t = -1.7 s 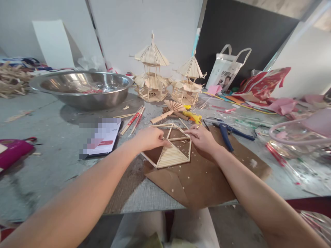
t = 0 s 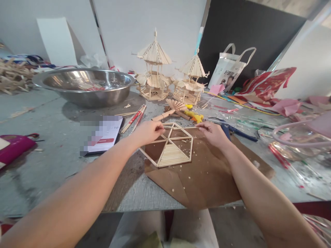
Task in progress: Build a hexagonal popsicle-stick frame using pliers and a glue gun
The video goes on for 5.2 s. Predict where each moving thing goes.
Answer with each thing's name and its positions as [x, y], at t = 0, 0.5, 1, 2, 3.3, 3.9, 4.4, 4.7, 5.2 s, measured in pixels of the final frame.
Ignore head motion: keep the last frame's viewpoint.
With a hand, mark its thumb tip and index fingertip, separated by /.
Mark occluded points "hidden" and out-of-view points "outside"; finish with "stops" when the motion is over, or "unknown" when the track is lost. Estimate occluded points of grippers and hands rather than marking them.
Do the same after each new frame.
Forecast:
thin wooden stick: [190, 127] [181, 139] [180, 140] [180, 140] [180, 140] [180, 140] [180, 141] stops
left hand: [165, 131]/[162, 134] [166, 143]/[162, 142] [167, 145]/[162, 141] [166, 143]/[161, 142] [165, 135]/[162, 139] [167, 139]/[165, 141] [169, 144]/[169, 145] [171, 144]/[169, 147] [172, 142]/[166, 147]
right hand: [200, 129]/[194, 128] [195, 137]/[190, 138] [194, 139]/[190, 139] [193, 139]/[190, 140] [192, 139]/[191, 141] [190, 141]/[190, 143] stops

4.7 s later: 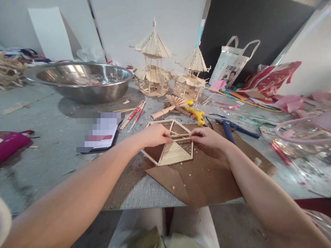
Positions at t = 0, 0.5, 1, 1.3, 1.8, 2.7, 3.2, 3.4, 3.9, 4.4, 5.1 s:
thin wooden stick: [182, 138] [182, 138] [191, 123] [190, 125] [190, 122] stops
thin wooden stick: hidden hidden hidden hidden [182, 124] [181, 136] stops
left hand: [171, 141]/[169, 144] [172, 139]/[166, 144] [163, 129]/[165, 129] [163, 129]/[164, 131] [169, 131]/[169, 133] [166, 139]/[165, 140] [169, 140]/[168, 142] stops
right hand: [191, 139]/[190, 141] [192, 138]/[191, 141] [202, 126]/[197, 125] [200, 125]/[195, 123] [192, 127]/[192, 129] [195, 131]/[194, 134] [195, 132]/[195, 135] [195, 133]/[194, 135] [196, 134]/[195, 136] [196, 135]/[194, 137] [196, 137]/[195, 137]

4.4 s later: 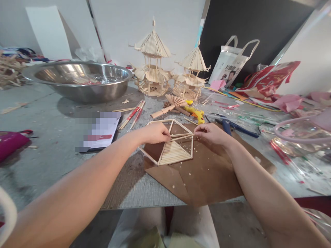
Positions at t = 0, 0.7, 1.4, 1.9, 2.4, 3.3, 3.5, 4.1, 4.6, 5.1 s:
blue cutting pliers: [228, 126] [228, 126] [228, 126] [228, 126] [228, 126] [245, 112] [253, 104] [207, 101] [218, 99] [216, 100]
thin wooden stick: [183, 136] [183, 136] [183, 136] [183, 131] [184, 126] [179, 111] [179, 109] [185, 104] [197, 109] [174, 92]
left hand: [169, 140]/[169, 142] [171, 141]/[168, 143] [172, 140]/[168, 144] [172, 134]/[168, 138] [171, 130]/[169, 134] [166, 121]/[165, 124] [167, 119]/[166, 123] [173, 118]/[173, 123] [182, 123]/[183, 128] [164, 110]/[166, 114]
right hand: [195, 135]/[194, 136] [195, 136]/[194, 137] [196, 136]/[194, 137] [196, 129]/[196, 131] [198, 123]/[197, 122] [237, 117]/[238, 118] [240, 111]/[242, 111] [204, 124]/[200, 115] [206, 127]/[200, 110] [210, 127]/[204, 118]

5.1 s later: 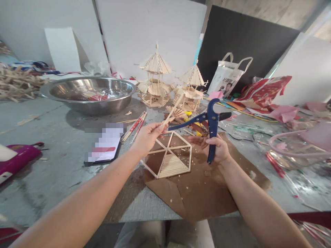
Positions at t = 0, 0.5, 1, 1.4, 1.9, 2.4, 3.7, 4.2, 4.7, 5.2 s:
hexagonal wooden stick frame: [168, 152] [168, 152] [168, 152] [168, 152] [168, 152] [168, 152] [174, 133] [179, 128] [173, 117] [184, 129]
blue cutting pliers: [212, 120] [233, 117] [229, 120] [224, 122] [216, 130] stops
thin wooden stick: [174, 109] [166, 119] [167, 117] [149, 123] stops
left hand: [165, 126]/[167, 129] [152, 131]/[152, 132] [154, 132]/[154, 132] [145, 130]/[146, 128] [144, 134]/[148, 134] [148, 134]/[148, 137] [149, 123]/[146, 118] [161, 130]/[161, 132] [153, 124]/[154, 125] [164, 132]/[163, 133]
right hand: [208, 142]/[202, 133] [220, 130]/[222, 126] [217, 131]/[234, 119] [219, 131]/[234, 124] [217, 138]/[223, 132] [214, 135]/[217, 129] [189, 143]/[190, 145] [194, 139]/[193, 140] [194, 137]/[192, 129] [189, 143]/[183, 140]

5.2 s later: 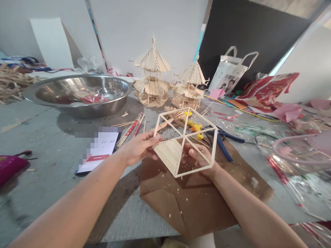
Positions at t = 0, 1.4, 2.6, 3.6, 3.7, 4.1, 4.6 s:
hexagonal wooden stick frame: [184, 138] [178, 126] [166, 122] [167, 123] [166, 122] [164, 122] [168, 125]
left hand: [162, 139]/[162, 141] [156, 132]/[158, 133] [152, 131]/[153, 133] stops
right hand: [189, 152]/[182, 147] [182, 160]/[178, 161] [150, 209]/[147, 179] [187, 164]/[185, 151] [201, 164]/[199, 151] [176, 182]/[175, 162] [203, 158]/[202, 150]

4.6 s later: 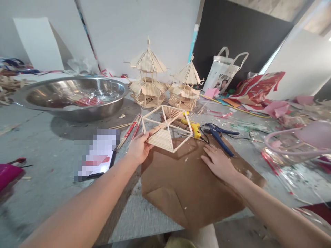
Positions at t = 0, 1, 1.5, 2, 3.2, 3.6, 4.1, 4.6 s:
hexagonal wooden stick frame: [167, 125] [168, 158] [169, 159] [170, 155] stops
thin wooden stick: [198, 140] [198, 140] [185, 135] [169, 172] stops
left hand: [149, 133]/[150, 134] [153, 143]/[142, 149] [155, 143]/[145, 150] [153, 141]/[145, 147] [153, 177]/[153, 177] [155, 168]/[153, 169] [149, 163]/[151, 167] [167, 207]/[170, 206]
right hand: [202, 155]/[200, 148] [192, 152]/[189, 154] [189, 135]/[188, 136] [177, 172]/[173, 174] [179, 175]/[174, 178] [180, 175]/[174, 177] [180, 175]/[175, 177] [177, 174]/[173, 176]

